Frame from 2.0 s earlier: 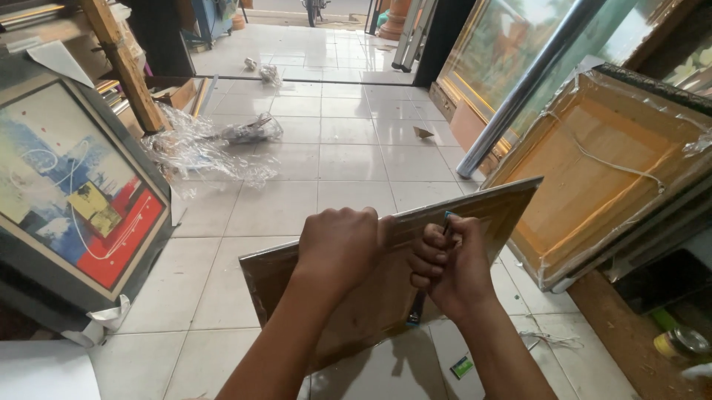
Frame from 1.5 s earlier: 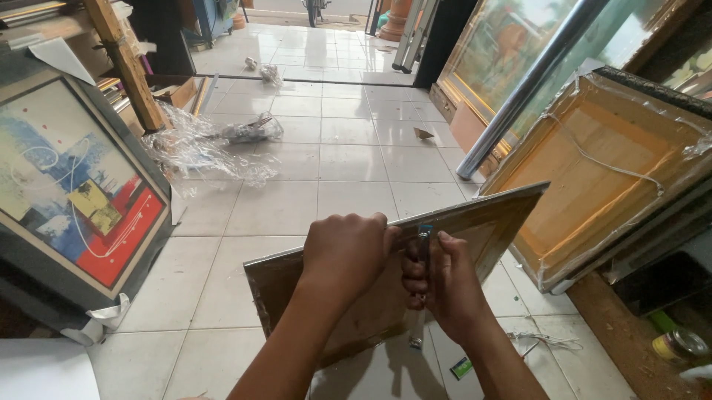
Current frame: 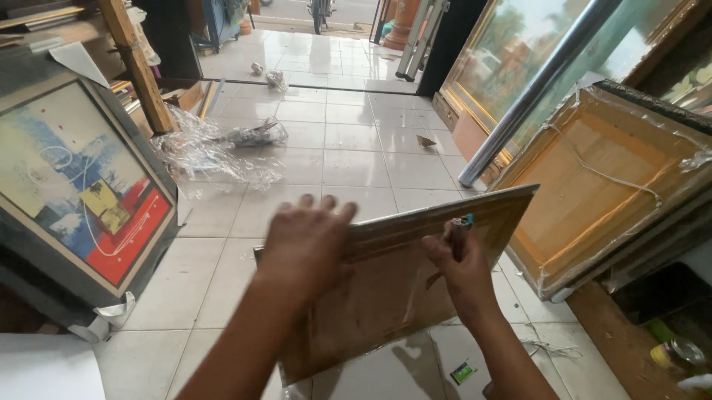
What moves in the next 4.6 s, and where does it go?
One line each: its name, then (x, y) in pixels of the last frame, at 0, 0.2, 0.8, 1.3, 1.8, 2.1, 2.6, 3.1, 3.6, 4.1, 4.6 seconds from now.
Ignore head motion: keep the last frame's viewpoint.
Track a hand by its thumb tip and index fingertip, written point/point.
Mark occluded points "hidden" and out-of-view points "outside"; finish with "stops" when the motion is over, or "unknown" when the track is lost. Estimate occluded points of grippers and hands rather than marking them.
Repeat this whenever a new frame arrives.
plastic-wrapped picture frame with brown backing: (395, 287) (391, 284) (399, 291) (390, 292) (392, 293) (393, 292) (401, 300) (407, 293) (414, 289) stops
metal stapler with blue tips: (451, 247) (447, 237) (422, 235) (383, 269) (391, 283) (389, 293) (401, 302) (439, 294) (440, 319) (424, 283) (416, 279)
left hand: (344, 266)/(345, 213) (300, 248)/(306, 221) (307, 267)/(321, 242) (316, 274)/(324, 268) (355, 268)/(345, 246) (343, 267)/(346, 267) (377, 242)/(364, 255) (388, 249)/(374, 258) (383, 258)/(375, 253) (388, 270)/(379, 266) (390, 280)/(380, 270)
right hand: (430, 237)/(437, 238) (461, 214)/(441, 228) (373, 249)/(397, 216) (362, 247)/(351, 247) (365, 257)/(360, 257) (362, 262)/(358, 256) (383, 268)/(385, 266) (404, 266)/(406, 259) (456, 255)/(445, 285) (429, 278)/(425, 266) (421, 276)/(420, 270)

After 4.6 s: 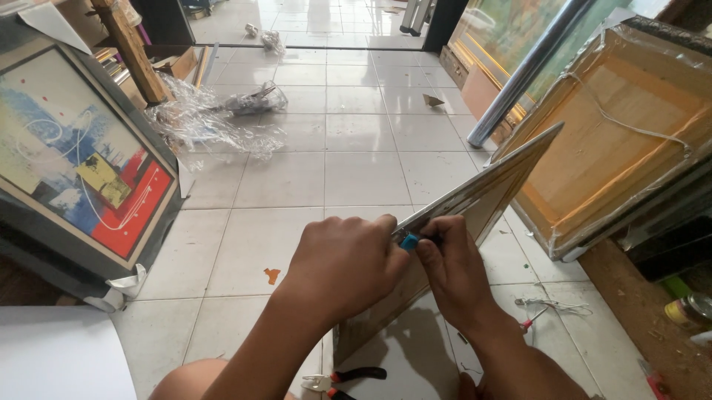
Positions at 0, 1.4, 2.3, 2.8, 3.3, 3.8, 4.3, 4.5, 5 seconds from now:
plastic-wrapped picture frame with brown backing: (421, 253) (423, 245) (428, 248) (417, 253) (410, 261) stops
metal stapler with blue tips: (421, 244) (449, 242) (434, 224) (469, 249) (385, 244) (388, 258) (373, 285) (377, 291) (406, 274)
left hand: (391, 246)/(381, 236) (389, 221)/(383, 216) (416, 233)/(393, 224) (328, 271)/(332, 258) (329, 272)/(326, 276) (335, 279)/(310, 247) (331, 267)/(335, 268) (338, 273)/(319, 270) (336, 245)/(347, 231)
right hand: (426, 241)/(425, 235) (470, 206)/(442, 215) (430, 224)/(437, 216) (507, 211)/(478, 254) (359, 246)/(348, 229) (361, 251)/(344, 244) (349, 252)/(347, 248) (351, 258)/(352, 255) (375, 249)/(373, 241)

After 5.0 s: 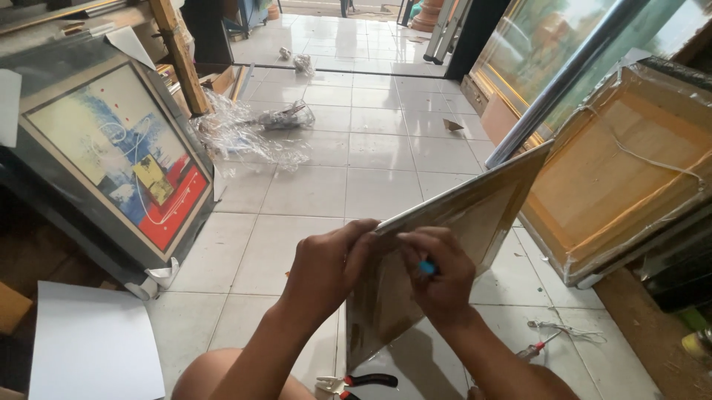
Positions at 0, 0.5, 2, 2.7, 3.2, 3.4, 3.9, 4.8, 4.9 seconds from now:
metal stapler with blue tips: (427, 267) (427, 265) (402, 254) (408, 289) (383, 294) (396, 274) (404, 291) (383, 258) (384, 262)
left hand: (370, 234)/(379, 225) (370, 244)/(381, 226) (380, 281)/(385, 234) (362, 264)/(382, 248) (361, 257)/(379, 243) (358, 257)/(373, 240) (353, 251)/(358, 229) (366, 265)/(366, 237) (364, 267)/(368, 237)
right hand: (402, 243)/(400, 236) (437, 209)/(431, 236) (407, 254)/(409, 253) (379, 266)/(379, 257) (365, 268)/(371, 262) (371, 266)/(368, 257) (405, 255)/(390, 245) (388, 269)/(381, 253) (392, 265)/(380, 256)

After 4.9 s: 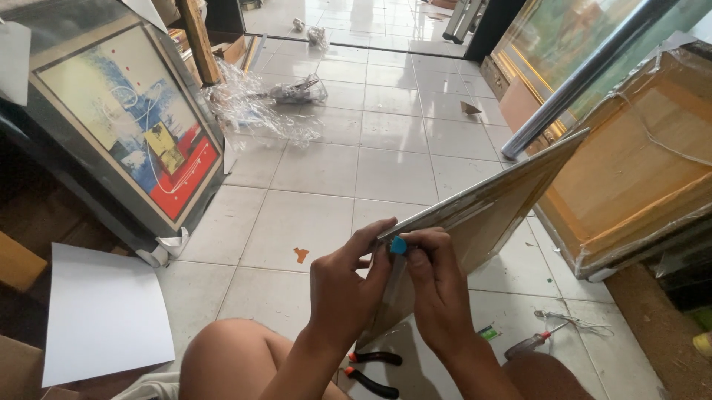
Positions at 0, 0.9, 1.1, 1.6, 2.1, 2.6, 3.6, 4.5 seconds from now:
plastic-wrapped picture frame with brown backing: (452, 242) (456, 241) (458, 238) (457, 224) (404, 236) (383, 244) (453, 242) (464, 254)
metal stapler with blue tips: (406, 248) (396, 251) (420, 251) (455, 260) (470, 315) (468, 310) (510, 160) (474, 231)
left hand: (386, 252)/(391, 221) (387, 262)/(396, 226) (392, 261)/(389, 216) (379, 192)/(383, 189) (312, 165)/(318, 169) (257, 225)/(266, 230) (324, 209)/(337, 165) (406, 247)/(413, 187)
right hand: (415, 251)/(402, 241) (397, 255)/(401, 252) (444, 224)/(410, 219) (476, 230)/(462, 223) (471, 285)/(460, 296) (462, 278)/(457, 286) (517, 165)/(483, 150) (472, 211)/(456, 195)

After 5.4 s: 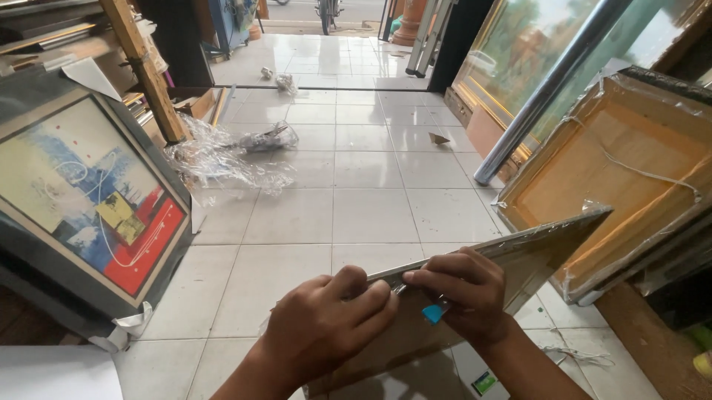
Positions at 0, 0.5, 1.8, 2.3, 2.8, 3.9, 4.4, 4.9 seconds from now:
plastic-wrapped picture frame with brown backing: (423, 314) (428, 315) (432, 306) stops
metal stapler with blue tips: (437, 309) (429, 308) (453, 318) (431, 285) (430, 281) (458, 318) (430, 281) (427, 279)
left hand: (373, 298)/(391, 296) (409, 251)/(374, 287) (406, 274)/(377, 281) (407, 279)/(378, 288) (415, 293)/(383, 294) (395, 264)/(373, 278) (404, 277)/(379, 290) (411, 283)/(379, 284)
right hand: (412, 283)/(407, 279) (410, 278)/(408, 274) (478, 269)/(447, 285) (439, 288)/(441, 281) (432, 288)/(443, 285) (476, 269)/(436, 266) (437, 288)/(438, 275) (430, 287)/(438, 283)

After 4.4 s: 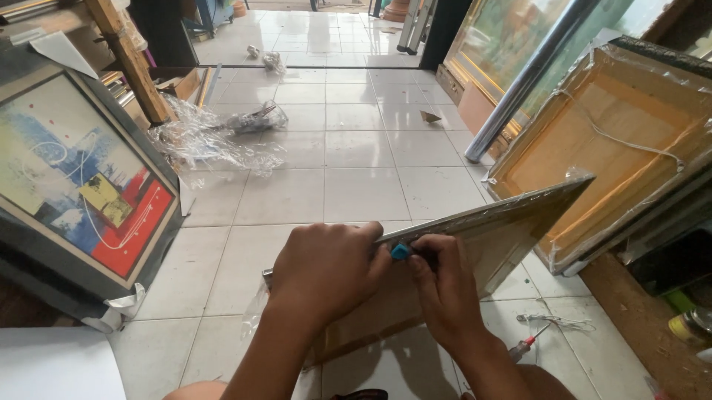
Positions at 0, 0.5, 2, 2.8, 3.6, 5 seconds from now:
metal stapler with blue tips: (408, 253) (405, 252) (445, 260) (456, 275) (432, 247) (412, 227)
left hand: (380, 249)/(357, 263) (388, 255)/(356, 257) (414, 227)/(396, 243) (393, 213)/(381, 220) (409, 241)/(386, 252) (296, 276)/(321, 214)
right hand: (414, 259)/(416, 248) (408, 259)/(416, 255) (426, 238)/(425, 235) (482, 228)/(453, 230) (434, 251)/(438, 241) (378, 253)/(392, 212)

